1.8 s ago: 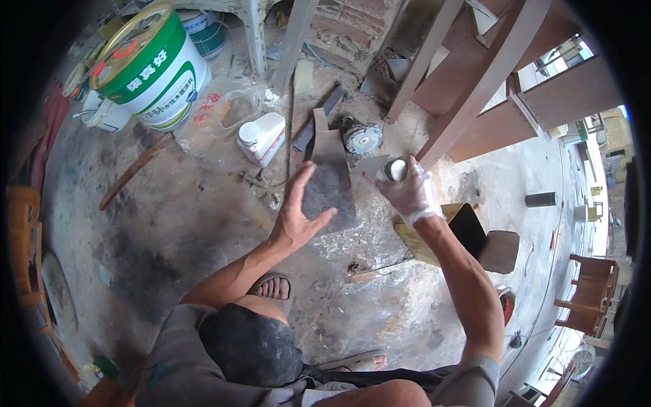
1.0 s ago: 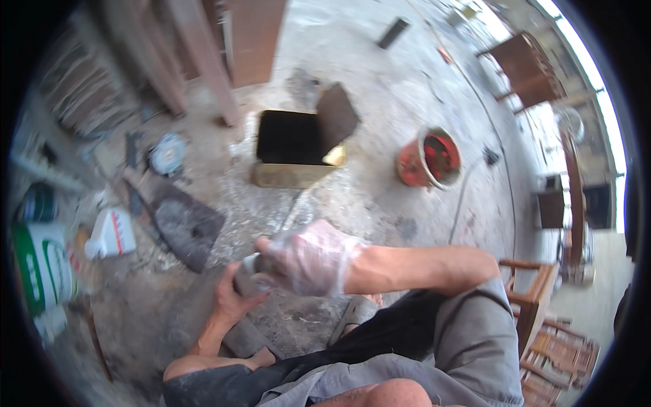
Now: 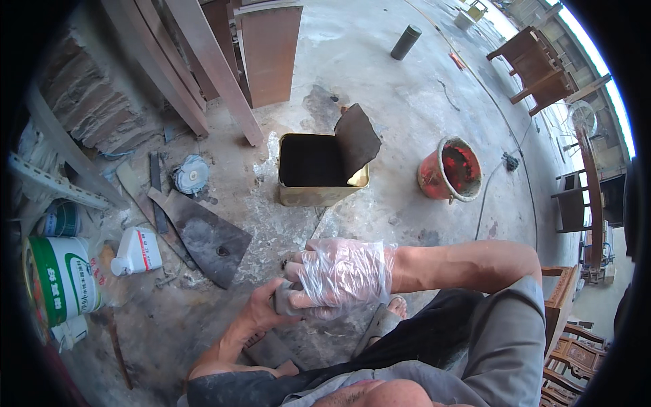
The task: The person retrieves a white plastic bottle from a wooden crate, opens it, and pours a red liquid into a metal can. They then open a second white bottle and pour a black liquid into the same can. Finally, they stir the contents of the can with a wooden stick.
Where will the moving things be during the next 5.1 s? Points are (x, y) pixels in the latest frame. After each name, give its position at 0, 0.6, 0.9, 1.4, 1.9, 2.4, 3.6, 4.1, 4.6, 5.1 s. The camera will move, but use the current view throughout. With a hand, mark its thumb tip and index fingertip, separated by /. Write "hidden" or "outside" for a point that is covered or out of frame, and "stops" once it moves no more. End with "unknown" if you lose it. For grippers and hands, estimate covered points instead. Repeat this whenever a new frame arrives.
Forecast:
white plastic bottle with red-striped label: (285, 299) (278, 283) (277, 283) (279, 281) (289, 278) (289, 283) (270, 313) (266, 319) stops
left hand: (300, 317)/(293, 285) (291, 305)/(280, 273) (290, 304)/(280, 274) (293, 303)/(282, 273) (294, 303)/(282, 271) (295, 304)/(283, 272) (266, 340)/(258, 306) (260, 345)/(252, 312) stops
right hand: (306, 312)/(300, 288) (309, 290)/(310, 260) (306, 285)/(309, 259) (309, 285)/(314, 256) (320, 286)/(311, 261) (319, 275)/(305, 264) (311, 277)/(290, 259) stops

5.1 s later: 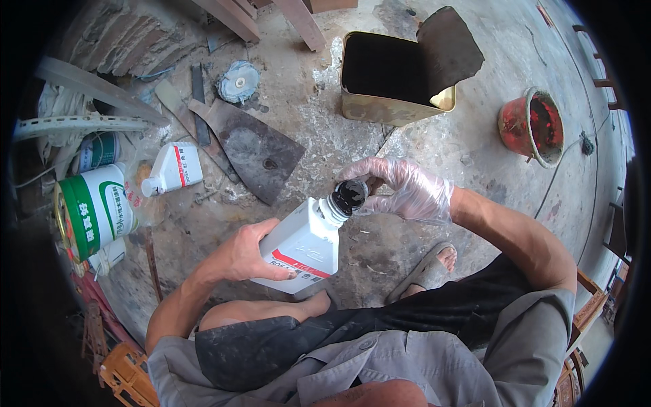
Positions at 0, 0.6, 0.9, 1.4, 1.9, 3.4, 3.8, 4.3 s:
white plastic bottle with red-striped label: (303, 246) (301, 249) (302, 245) (293, 231) (289, 237) (289, 235) (289, 225) (292, 225)
round bottle cap: (355, 189) (354, 192) (353, 188) (353, 104) (380, 14) (231, 251) (275, 215) (271, 234)
left hand: (291, 278)/(288, 237) (287, 281)/(285, 239) (290, 277)/(288, 235) (306, 260)/(299, 207) (309, 261)/(300, 211) (325, 243)/(317, 201) (329, 235)/(316, 194) (328, 231)/(315, 197)
right hand: (364, 207)/(344, 181) (363, 213)/(343, 183) (364, 209)/(344, 180) (419, 157)/(407, 82) (415, 28)/(421, 34) (377, 212)/(326, 181) (357, 208)/(311, 166) (359, 210)/(338, 180)

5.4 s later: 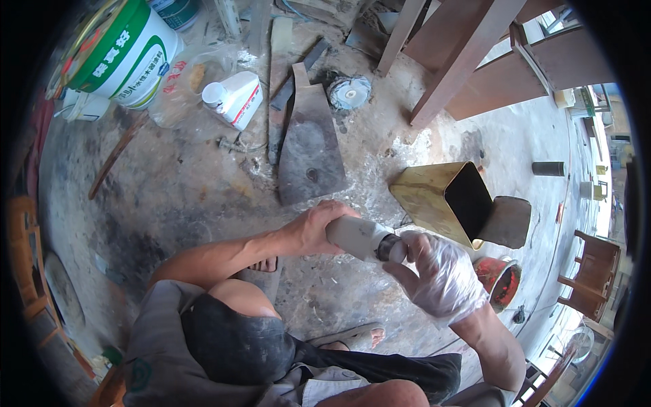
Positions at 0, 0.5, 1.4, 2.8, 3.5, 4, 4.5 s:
white plastic bottle with red-striped label: (358, 237) (379, 203) (364, 128) stops
round bottle cap: (394, 250) (418, 214) (372, 114) (368, 109) stops
long curved wooden stick: (114, 155) (114, 155) (114, 155) (177, 163) (519, 303) (542, 235) (492, 179)
left hand: (342, 251)/(359, 219) (366, 210)/(378, 182) (365, 139)/(356, 116) (192, 174)/(178, 159) (424, 268)/(447, 184) (344, 282)/(359, 269) (339, 302)/(354, 291)
right hand: (391, 266)/(406, 242) (416, 230)/(431, 207) (405, 251)/(398, 259) (345, 267)/(342, 253) (539, 279)/(516, 274) (534, 221)/(528, 207) (469, 184)/(476, 195)

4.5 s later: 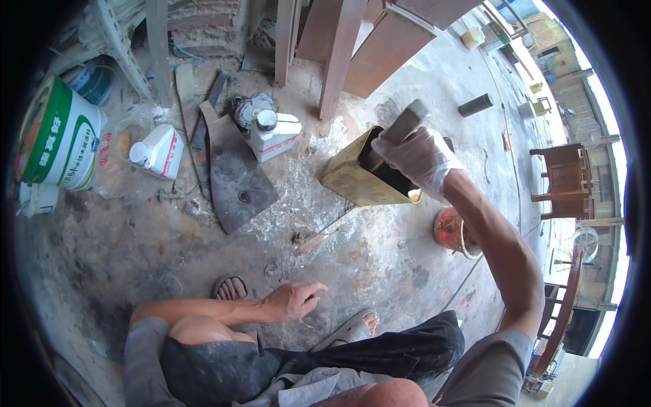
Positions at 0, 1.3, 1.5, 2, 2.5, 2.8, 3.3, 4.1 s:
square gold metal can with open lid: (368, 171) (395, 221) (394, 218) (395, 215) (398, 178) (376, 160) (372, 150) (373, 148)
long curved wooden stick: (399, 130) (450, 257) (456, 251) (463, 246) (493, 215) (493, 204) (477, 210) (446, 249)
left hand: (314, 301)/(325, 286) (374, 241)/(407, 194) (372, 239)/(403, 188) (368, 236)/(403, 186) (370, 193)/(387, 136) (374, 169)/(380, 117) (367, 141)/(370, 112) (372, 138)/(374, 113)
right hand: (380, 145)/(393, 152) (431, 265)/(439, 234) (429, 261)/(439, 232) (438, 247)/(444, 228) (549, 242)/(533, 228) (562, 264)/(550, 245) (539, 251)/(527, 234) (505, 257)/(495, 248)

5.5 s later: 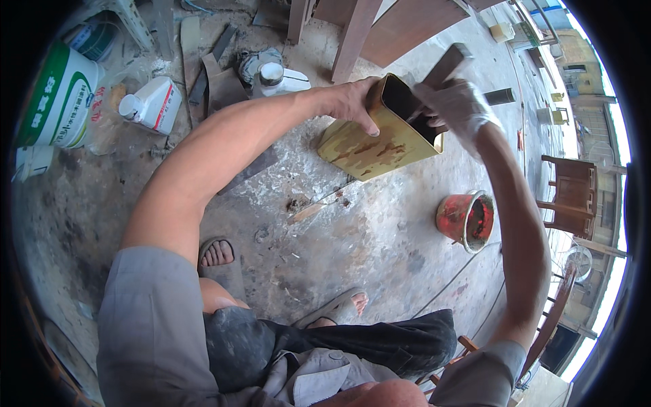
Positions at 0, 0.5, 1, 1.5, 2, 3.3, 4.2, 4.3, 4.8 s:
square gold metal can with open lid: (381, 130) (389, 124) (389, 121) (388, 119) (392, 120) stops
long curved wooden stick: (437, 81) (461, 69) (524, 122) (485, 193) (443, 235) (441, 237) (462, 218) (471, 215) (463, 240)
left hand: (378, 135)/(391, 86) (381, 123)/(386, 83) (385, 112)/(389, 80) (385, 103)/(389, 78) (389, 102)/(391, 82) (387, 106)/(391, 82) (388, 105)/(391, 81) (389, 105)/(392, 81) (390, 110)/(392, 79)
right hand: (423, 82)/(426, 98) (452, 59)/(448, 73) (590, 172)/(576, 155) (539, 225)/(528, 212) (486, 248)/(479, 238) (478, 248)/(476, 235) (511, 254)/(506, 237) (511, 251)/(509, 236) (508, 253)/(499, 245)

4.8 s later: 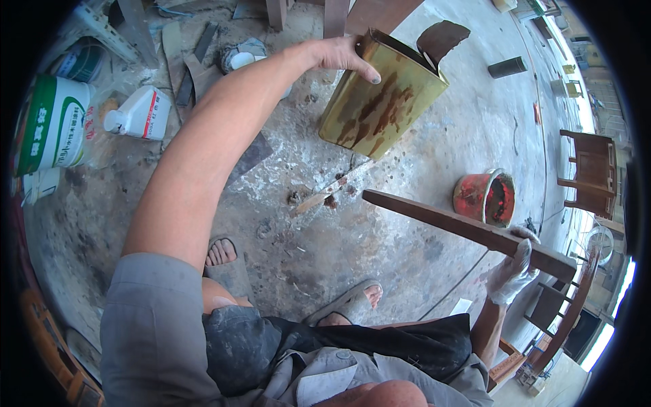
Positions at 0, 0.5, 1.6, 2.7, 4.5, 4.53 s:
white plastic bottle with red-striped label: (260, 74) (260, 74) (256, 79) (254, 212) (294, 196) (294, 196)
round bottle cap: (242, 61) (242, 61) (249, 68) (254, 218) (324, 183) (325, 183)
square gold metal can with open lid: (382, 96) (370, 132) (348, 131) stops
long curved wooden stick: (470, 229) (509, 114) (330, 89) stops
left hand: (377, 84)/(379, 51) (341, 168)/(349, 92) (270, 99)/(245, 68) (294, 223)/(287, 173) (302, 227)/(304, 172) (302, 227)/(305, 172)
right hand: (528, 239)/(517, 229) (550, 117)/(539, 120) (529, 109)/(519, 106) (313, 223)/(313, 182) (353, 210)/(323, 165) (353, 211)/(326, 162)

